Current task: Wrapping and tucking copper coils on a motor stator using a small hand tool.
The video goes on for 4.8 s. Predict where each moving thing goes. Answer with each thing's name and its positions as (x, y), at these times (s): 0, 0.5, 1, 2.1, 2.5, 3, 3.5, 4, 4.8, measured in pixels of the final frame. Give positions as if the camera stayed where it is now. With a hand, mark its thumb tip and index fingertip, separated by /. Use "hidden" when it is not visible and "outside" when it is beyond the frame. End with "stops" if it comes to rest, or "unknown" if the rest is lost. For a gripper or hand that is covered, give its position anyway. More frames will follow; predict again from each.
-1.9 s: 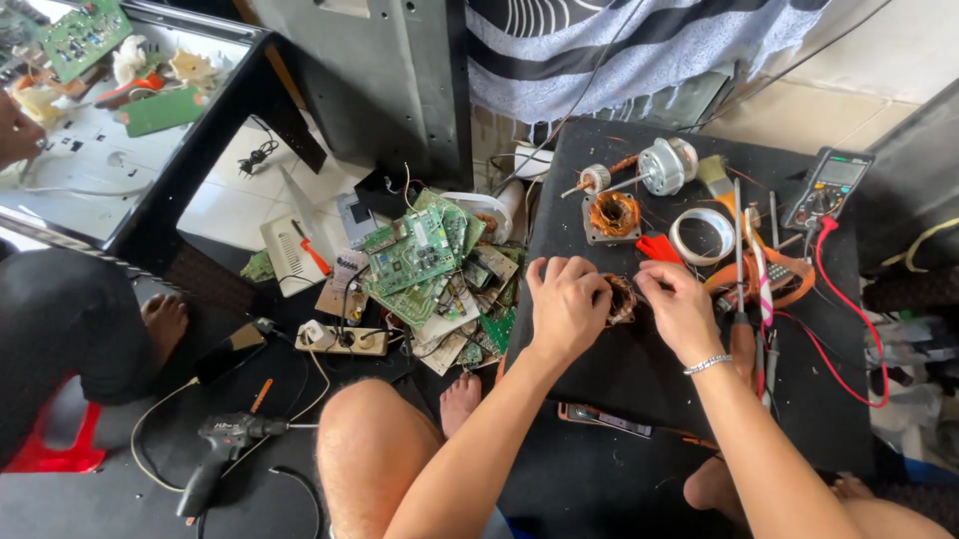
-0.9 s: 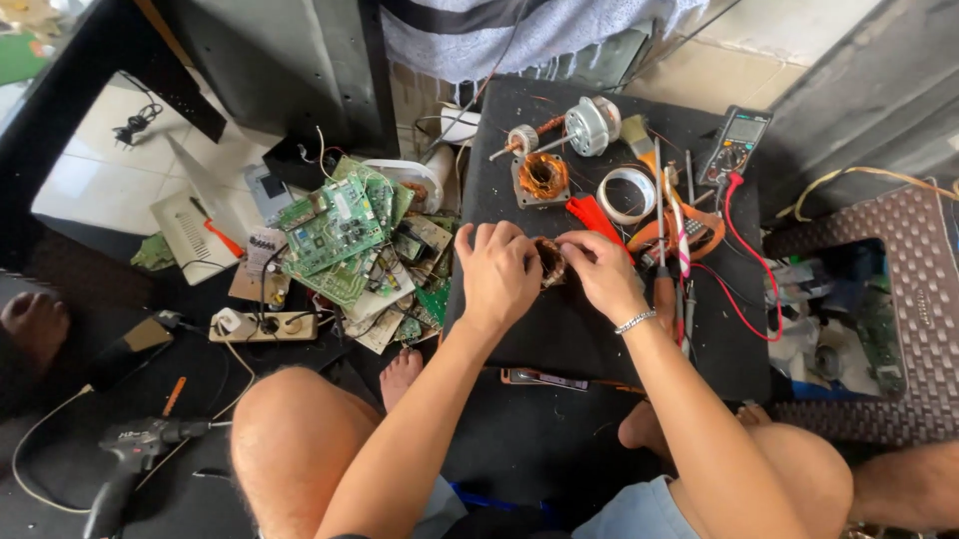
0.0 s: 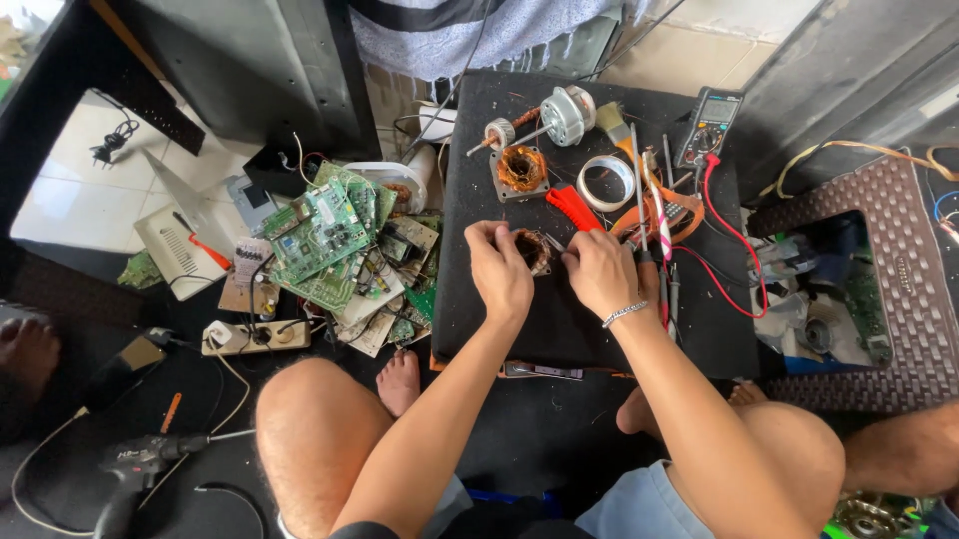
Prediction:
small copper-wound motor stator: (529, 252) (535, 271) (529, 273) (530, 274) (531, 273) (526, 273) (537, 269) stops
thin metal hand tool: (556, 244) (588, 230) (577, 266) (578, 272) (574, 271) (563, 277) hidden hidden hidden
left hand: (497, 230)/(500, 228) (507, 217)/(508, 218) (508, 212)/(506, 213) (513, 212)/(511, 212) (514, 211)/(513, 211) (514, 210)/(512, 210) (532, 224)/(527, 226) stops
right hand: (566, 256)/(572, 252) (597, 243)/(597, 232) (603, 259)/(607, 272) (604, 265)/(611, 281) (597, 265)/(595, 277) (582, 275)/(581, 281) (590, 280)/(595, 283) (554, 280)/(557, 285) (568, 286)/(558, 280)

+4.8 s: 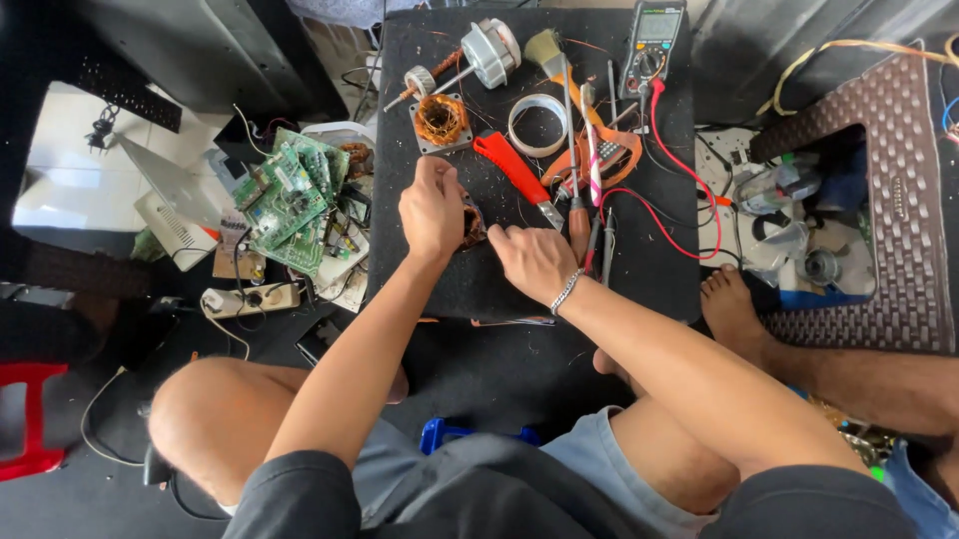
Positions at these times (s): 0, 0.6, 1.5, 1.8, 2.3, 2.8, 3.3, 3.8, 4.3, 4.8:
thin metal hand tool: hidden (512, 235) (531, 213) (531, 213) hidden hidden hidden hidden hidden hidden
left hand: (449, 173)/(447, 173) (447, 172)/(447, 171) (458, 212)/(447, 209) (445, 212)/(435, 210) (457, 205)/(457, 201) (458, 207)/(460, 204) (463, 207)/(465, 202) (467, 207)/(470, 202) stops
right hand: (506, 240)/(498, 233) (546, 253)/(542, 259) (448, 271)/(483, 200) (453, 268)/(481, 198) (478, 249)/(478, 182) (486, 253)/(483, 186) (480, 253)/(479, 188) stops

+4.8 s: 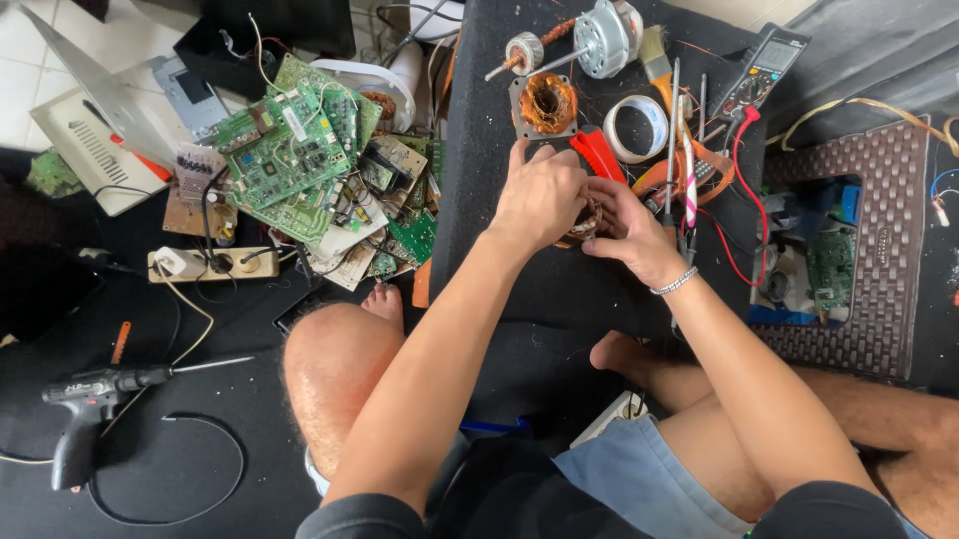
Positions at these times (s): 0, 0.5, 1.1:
left hand: (577, 203)/(575, 198) (584, 213)/(580, 207) (598, 214)/(581, 208)
right hand: (581, 253)/(589, 180) (604, 209)/(592, 198) (611, 201)/(610, 200)

